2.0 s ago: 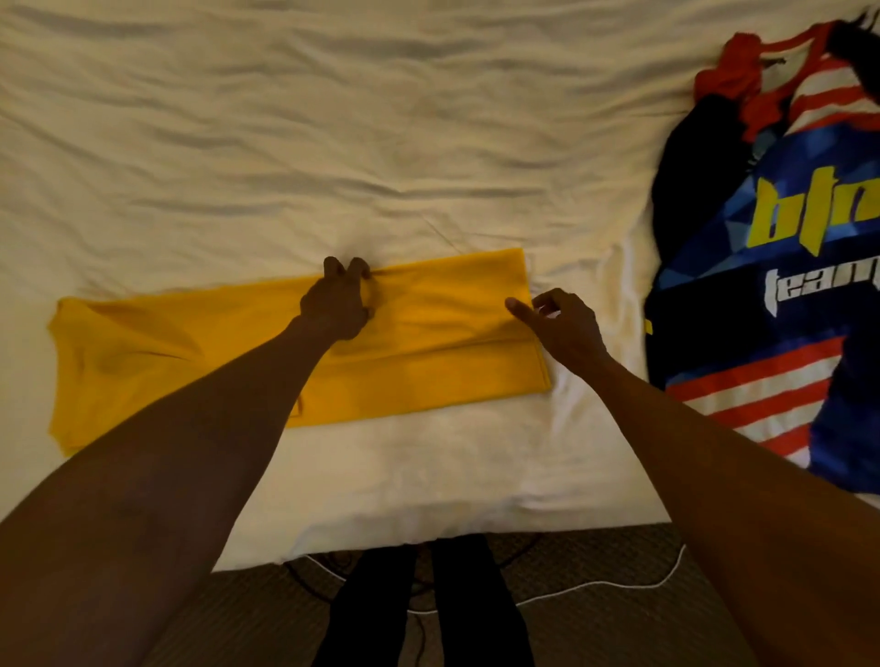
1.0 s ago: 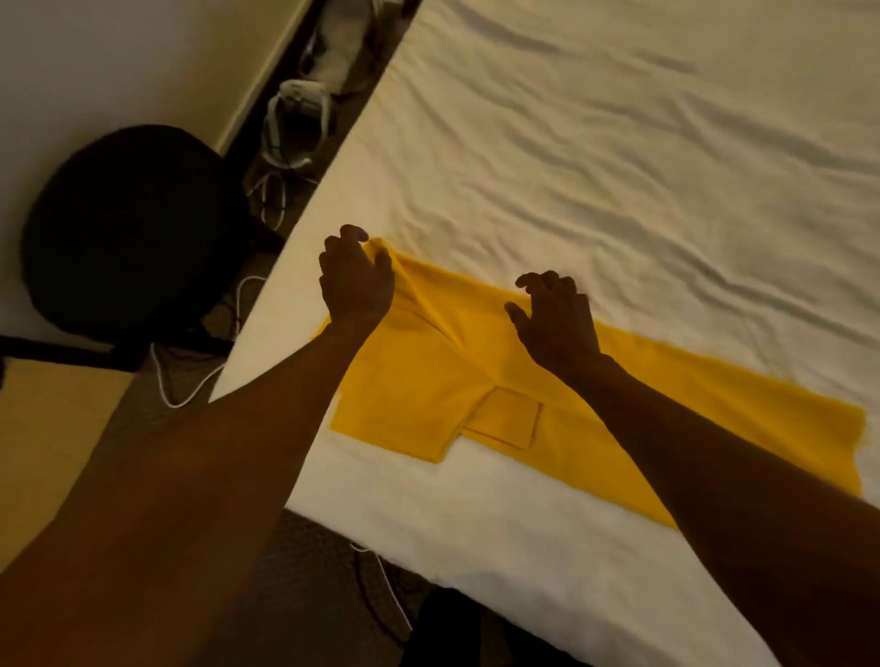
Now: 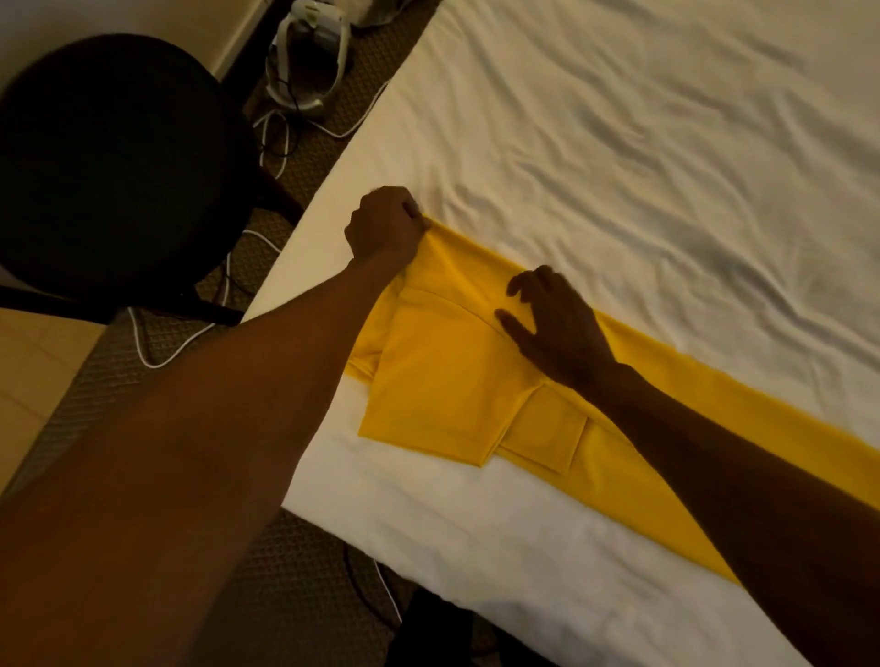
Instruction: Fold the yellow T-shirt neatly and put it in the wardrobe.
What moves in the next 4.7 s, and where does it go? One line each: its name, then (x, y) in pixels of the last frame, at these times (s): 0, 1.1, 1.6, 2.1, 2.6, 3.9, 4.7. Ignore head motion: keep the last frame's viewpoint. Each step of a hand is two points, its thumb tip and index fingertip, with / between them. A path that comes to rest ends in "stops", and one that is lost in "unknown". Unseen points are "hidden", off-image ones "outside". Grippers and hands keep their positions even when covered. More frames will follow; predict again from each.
yellow T-shirt: (564, 406) (574, 391) (588, 404) (603, 411) (616, 416) (604, 413) (641, 428)
left hand: (423, 213)/(414, 208) (350, 291)/(386, 262) (415, 279)/(440, 255) (469, 252)/(452, 249) (505, 341)/(491, 316) (591, 376)/(583, 328) (864, 662)/(848, 595)
right hand: (502, 314)/(514, 295) (354, 396)/(407, 384) (591, 317)/(604, 309) (579, 368)/(615, 350) (514, 395)/(527, 368) (632, 386)/(657, 352) outside

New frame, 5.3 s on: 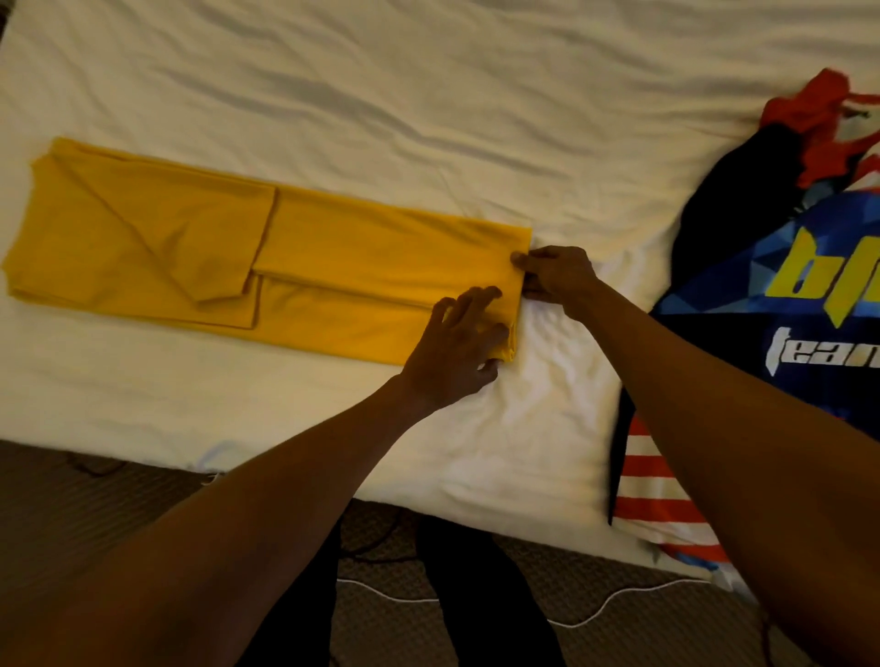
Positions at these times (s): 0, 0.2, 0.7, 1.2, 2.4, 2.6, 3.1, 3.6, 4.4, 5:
yellow T-shirt: (275, 254) (274, 254) (219, 258) (132, 237) (112, 248) (113, 250) (140, 244) outside (184, 273) (289, 298)
left hand: (493, 363)/(496, 337) (498, 361)/(501, 340) (410, 274)/(405, 276) (104, 208)/(104, 190) (2, 262)/(1, 269) (5, 260)/outside (24, 258)/(39, 261) outside (261, 332)/(262, 342) (365, 241)/(362, 228)
right hand: (511, 257)/(521, 261) (511, 253)/(518, 262) (452, 200)/(453, 199) (146, 103)/(140, 87) (22, 158)/(34, 145) (30, 164)/(31, 131) (39, 163)/(85, 152) outside (297, 197)/(323, 217) (419, 292)/(436, 305)

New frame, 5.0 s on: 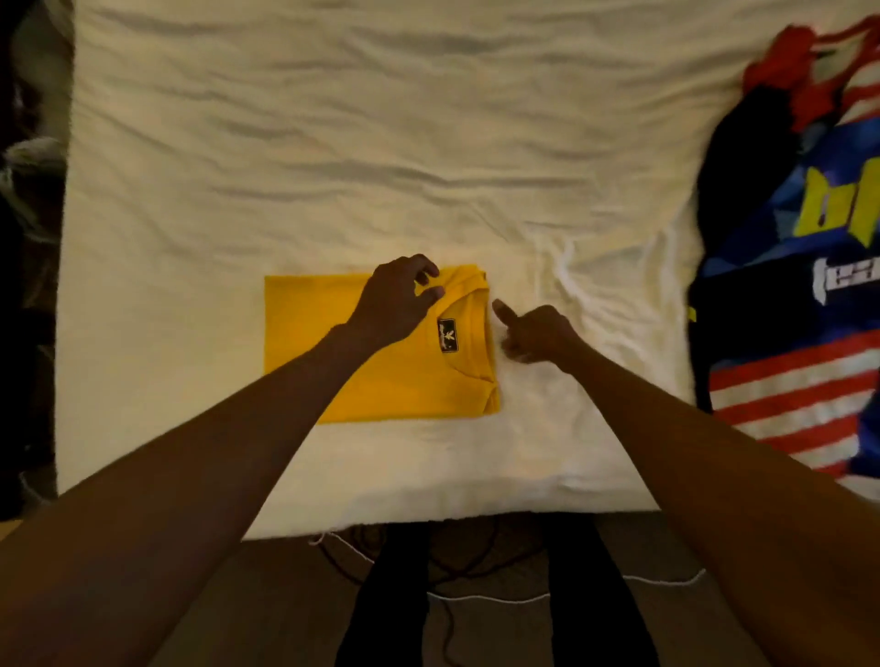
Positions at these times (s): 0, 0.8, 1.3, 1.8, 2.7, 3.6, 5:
yellow T-shirt: (388, 355) (393, 352) (388, 328) (325, 124) hidden hidden hidden
left hand: (441, 289)/(432, 277) (464, 297)/(473, 266) (449, 256)/(453, 254) (116, 51)/(153, 25) unknown
right hand: (492, 319)/(504, 324) (460, 391)/(482, 413) (486, 360)/(491, 356) (502, 78)/(552, 105) unknown

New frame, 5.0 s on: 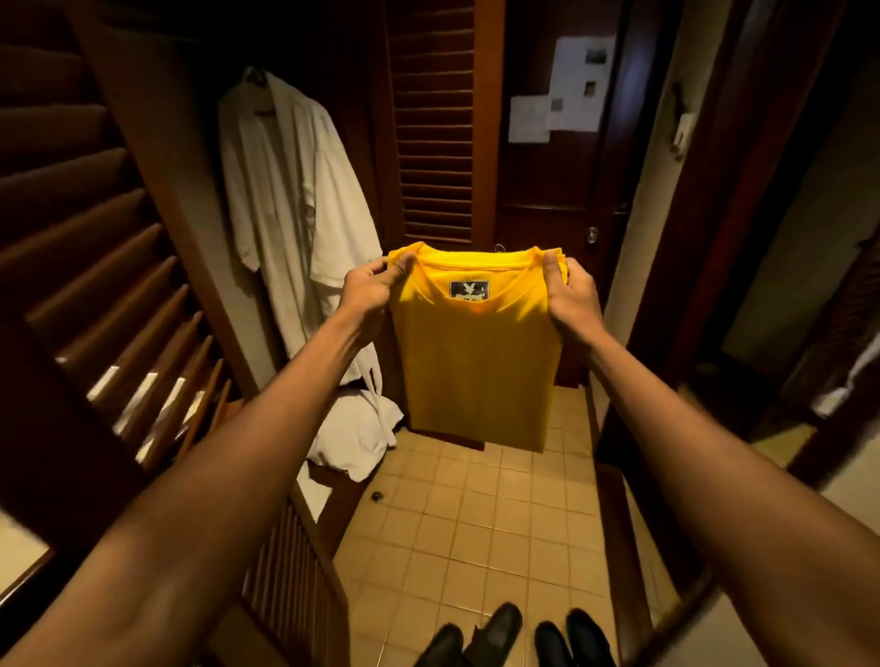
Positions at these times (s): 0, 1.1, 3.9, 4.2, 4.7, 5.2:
yellow T-shirt: (477, 351) (322, 244) hidden hidden (231, 440) (231, 440)
left hand: (412, 255)/(413, 261) (268, 200)/(273, 209) unknown
right hand: (548, 253)/(541, 278) (340, 184)/(338, 202) unknown

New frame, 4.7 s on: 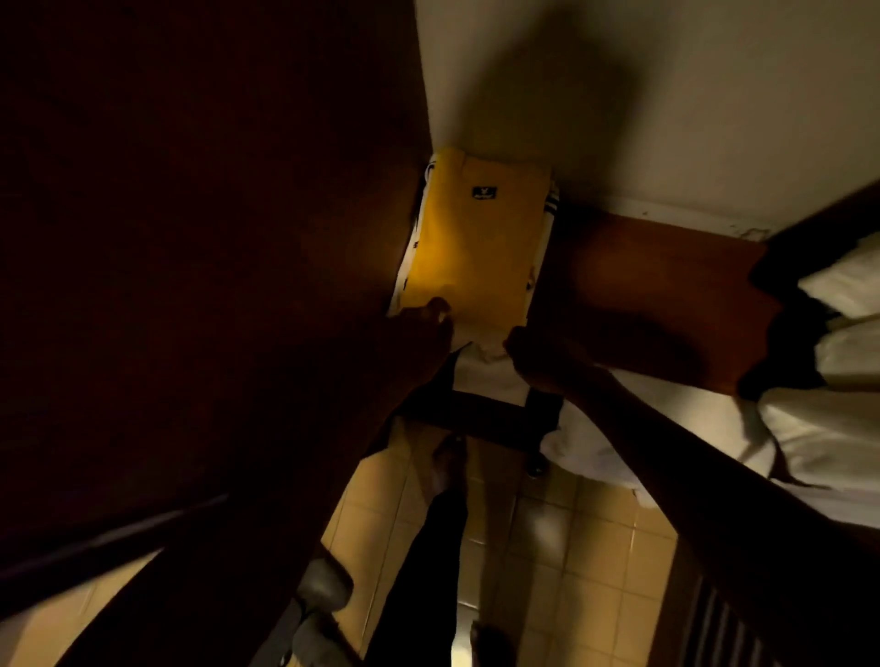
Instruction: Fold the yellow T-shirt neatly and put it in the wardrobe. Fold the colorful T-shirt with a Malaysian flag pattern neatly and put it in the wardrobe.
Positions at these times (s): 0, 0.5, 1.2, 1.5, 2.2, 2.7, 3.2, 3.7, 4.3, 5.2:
left hand: (449, 314)/(441, 315) outside unknown

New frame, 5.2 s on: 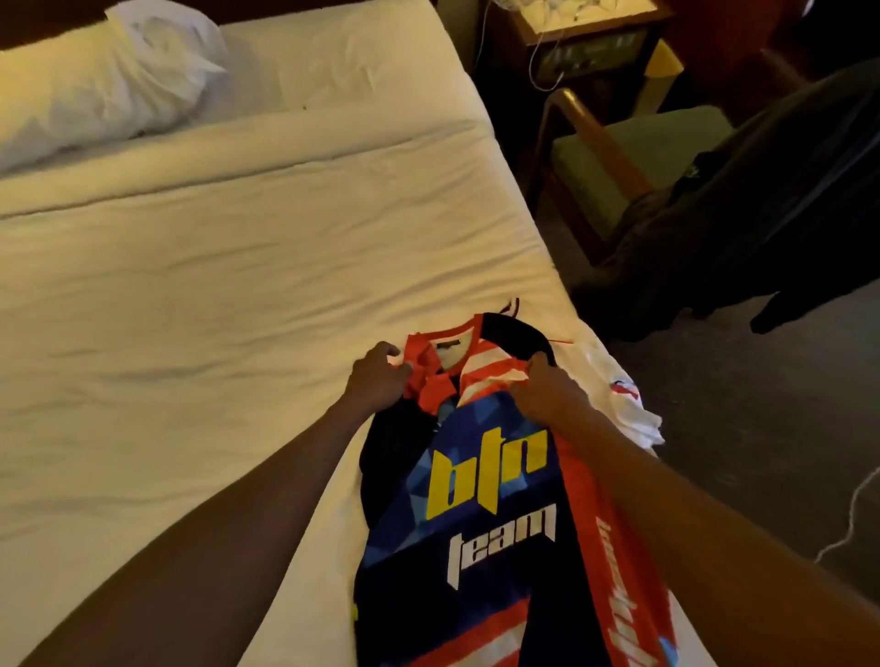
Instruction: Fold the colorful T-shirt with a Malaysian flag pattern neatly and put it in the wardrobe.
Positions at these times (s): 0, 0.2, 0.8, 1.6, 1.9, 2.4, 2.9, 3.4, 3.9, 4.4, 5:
colorful Malaysian flag T-shirt: (502, 509) (494, 495) (489, 484) (224, 481) hidden hidden hidden hidden hidden hidden outside
left hand: (411, 364)/(401, 357) (422, 342)/(396, 336) (378, 331)/(381, 333) outside unknown
right hand: (512, 384)/(537, 358) (497, 357)/(515, 332) (469, 354)/(491, 347) outside/(389, 127) unknown

